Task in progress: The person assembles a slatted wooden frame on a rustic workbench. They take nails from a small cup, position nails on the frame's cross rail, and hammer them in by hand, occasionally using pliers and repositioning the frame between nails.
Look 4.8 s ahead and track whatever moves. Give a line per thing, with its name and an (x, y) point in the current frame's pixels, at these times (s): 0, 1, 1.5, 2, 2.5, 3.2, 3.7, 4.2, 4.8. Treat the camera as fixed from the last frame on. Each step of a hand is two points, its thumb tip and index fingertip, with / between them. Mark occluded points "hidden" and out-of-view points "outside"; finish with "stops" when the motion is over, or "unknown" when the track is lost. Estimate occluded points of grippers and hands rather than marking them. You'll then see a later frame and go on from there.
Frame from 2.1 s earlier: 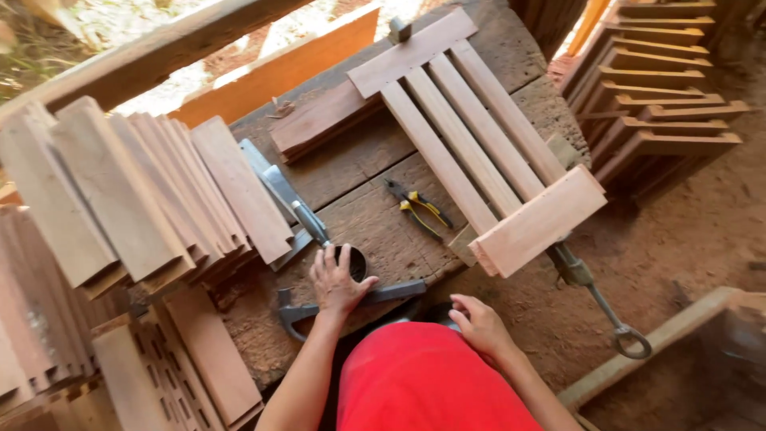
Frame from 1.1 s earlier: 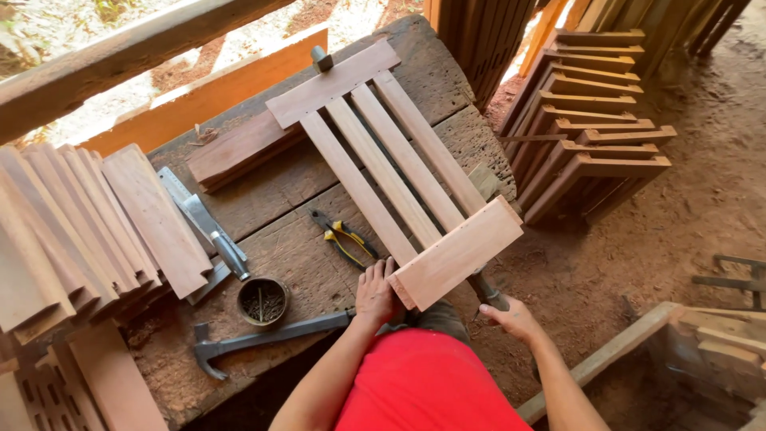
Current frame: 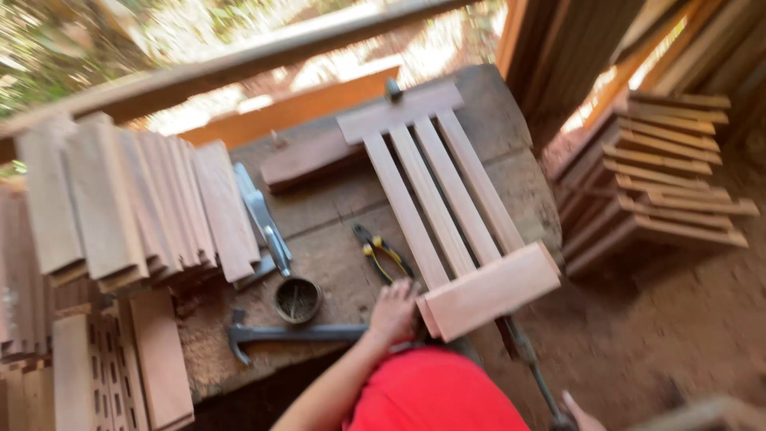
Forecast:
slatted wooden frame: (440, 204) (431, 200) (428, 197) (437, 207) (434, 200) (436, 199) (447, 209) (425, 206) (386, 223)
long metal bar clamp: (509, 329) (498, 329) (501, 319) (512, 331) (511, 323) (513, 326) (512, 329) (495, 334) (516, 189)
left hand: (412, 315)/(416, 283) (425, 275)/(431, 286) (426, 270)/(431, 287) (436, 268)/(439, 281) (429, 270)/(438, 285) (432, 274)/(426, 274) (438, 230)/(427, 247) (418, 235)/(409, 244) (385, 252)/(387, 261)
right hand: (571, 387)/(558, 392) (560, 415)/(553, 420) (593, 423)/(551, 421) (575, 430)/(576, 423) (583, 407)/(566, 418) (511, 344)/(523, 334) (501, 332)/(504, 336) (496, 329)/(498, 315) (555, 278)/(556, 275)

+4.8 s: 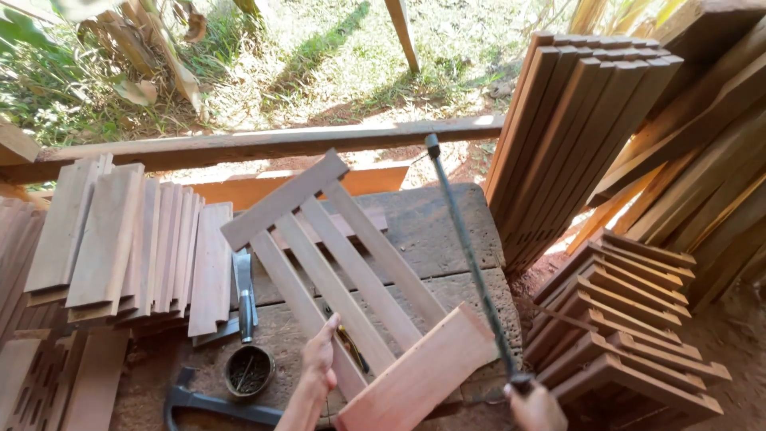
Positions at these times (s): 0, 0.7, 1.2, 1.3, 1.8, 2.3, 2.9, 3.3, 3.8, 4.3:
slatted wooden frame: (353, 293) (345, 310) (330, 275) (318, 269) (341, 283) (370, 278) stops
long metal bar clamp: (481, 287) (476, 231) (487, 242) stops
yellow and black pliers: (345, 335) (345, 335) hidden hidden hidden hidden hidden (318, 326) (178, 379) (181, 362)
flat greyish wooden support board: (482, 327) (482, 327) (482, 324) (465, 331) (426, 395) (327, 394) stops
left hand: (337, 318)/(340, 329) (332, 342)/(331, 353) (318, 298)/(311, 312) (303, 295)/(299, 308) (324, 305)/(321, 314) (355, 301)/(347, 313) (333, 351)/(337, 327) (305, 348)/(297, 331) (181, 415)/(160, 401) (173, 398)/(158, 378)
right hand: (509, 388)/(511, 386) (477, 283)/(499, 270) (454, 373)/(457, 342) (445, 373)/(442, 340) (432, 391)/(441, 375) (416, 391)/(408, 397) (410, 382)/(402, 388) (404, 371)/(407, 386) (399, 379)/(407, 392) (412, 384)/(420, 398)

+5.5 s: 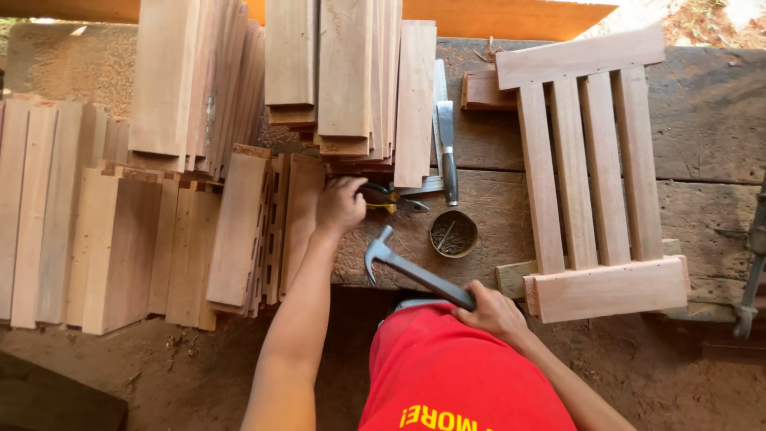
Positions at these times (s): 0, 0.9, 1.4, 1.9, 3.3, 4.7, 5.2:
claw hammer: (409, 268) (621, 376) (643, 400) (652, 395) (661, 373) (657, 387) (683, 375)
small bunch of nails: hidden hidden (495, 249) (560, 281) (568, 286) (570, 285) (581, 292)
left hand: (357, 201)/(366, 183) (453, 232)/(448, 232) (503, 257)/(503, 248) (571, 286)/(572, 282) (562, 289)/(574, 287) (576, 291)/(580, 288) (574, 299)/(591, 293)
right hand: (458, 315)/(466, 295) (593, 414)/(594, 405) (611, 430)/(612, 422) (617, 427)/(624, 413) (626, 389)/(634, 377) (634, 417)/(625, 402) (643, 398)/(650, 380)

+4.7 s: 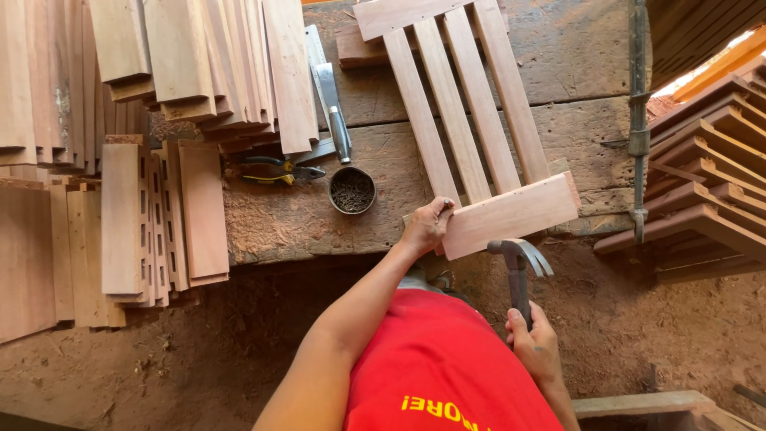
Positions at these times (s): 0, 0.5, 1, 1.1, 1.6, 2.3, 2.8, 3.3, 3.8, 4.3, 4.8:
claw hammer: (517, 275) (515, 248) (525, 262) (530, 272) (536, 290) (550, 231) (532, 220) (549, 283) (544, 302) (551, 277) (577, 209)
small bunch of nails: (444, 208) (454, 213) (443, 195) (460, 200) (477, 191) (483, 200) (485, 192) (485, 179) (502, 178) (507, 181) (506, 189)
left hand: (451, 213)/(453, 209) (452, 221)/(461, 210) (451, 197)/(454, 193) (465, 200)/(468, 195) (483, 195)/(484, 193) (483, 197)/(489, 198) (482, 200)/(489, 196) (493, 177)/(498, 175) (512, 179)/(513, 179) (513, 183)/(517, 184) (506, 192)/(514, 189)
right hand: (514, 313)/(510, 304) (502, 287)/(508, 269) (520, 300)/(520, 290) (526, 308)/(525, 300) (529, 323)/(526, 316) (533, 270)/(548, 248) (517, 257)/(527, 245) (540, 314)/(536, 309) (539, 334)/(531, 334) (545, 311)/(546, 304) (558, 244)/(576, 225)

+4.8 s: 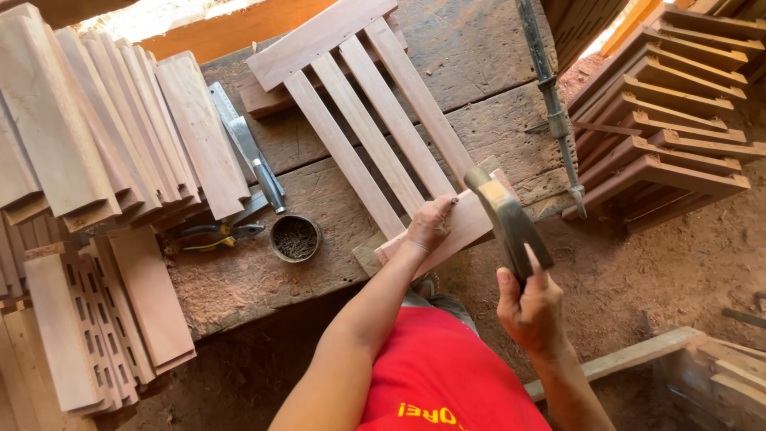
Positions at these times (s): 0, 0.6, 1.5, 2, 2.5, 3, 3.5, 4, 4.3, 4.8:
claw hammer: (511, 227) (478, 221) (531, 302) (533, 296) (535, 203) (524, 198) (498, 192) (534, 313) (525, 301) (526, 234)
small bunch of nails: (451, 202) (450, 202) (472, 181) (473, 181) (475, 186) (480, 187) (471, 179) (429, 200) (448, 197) (454, 200)
left hand: (452, 205)/(459, 200) (452, 207)/(459, 202) (479, 181)/(484, 177) (478, 182)/(483, 178) (476, 189)/(482, 184) (479, 187)/(486, 182) (475, 181)/(481, 177) (436, 197)/(440, 191) (456, 196)/(460, 194) (456, 200)/(462, 198)
right hand: (501, 268)/(515, 243) (481, 260)/(489, 249) (530, 335)/(527, 328) (534, 329)/(534, 320) (535, 244)/(541, 225) (518, 239)/(532, 217) (503, 231)/(512, 216) (535, 346)/(529, 339) (526, 339)/(524, 326) (524, 283)/(530, 256)

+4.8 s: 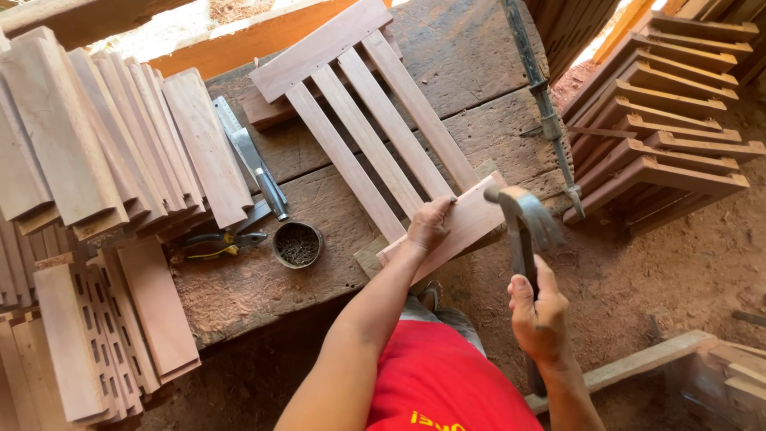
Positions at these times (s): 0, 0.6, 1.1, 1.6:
claw hammer: (519, 233) (521, 264) (533, 292) (513, 201)
small bunch of nails: (450, 204) (448, 188) (463, 185) (473, 186)
left hand: (452, 203)/(458, 201) (454, 187)/(457, 183) (469, 186)/(473, 183) (473, 186)/(481, 182)
right hand: (519, 281)/(524, 255) (523, 305)/(519, 290) (532, 330)/(529, 314) (510, 249)/(522, 223)

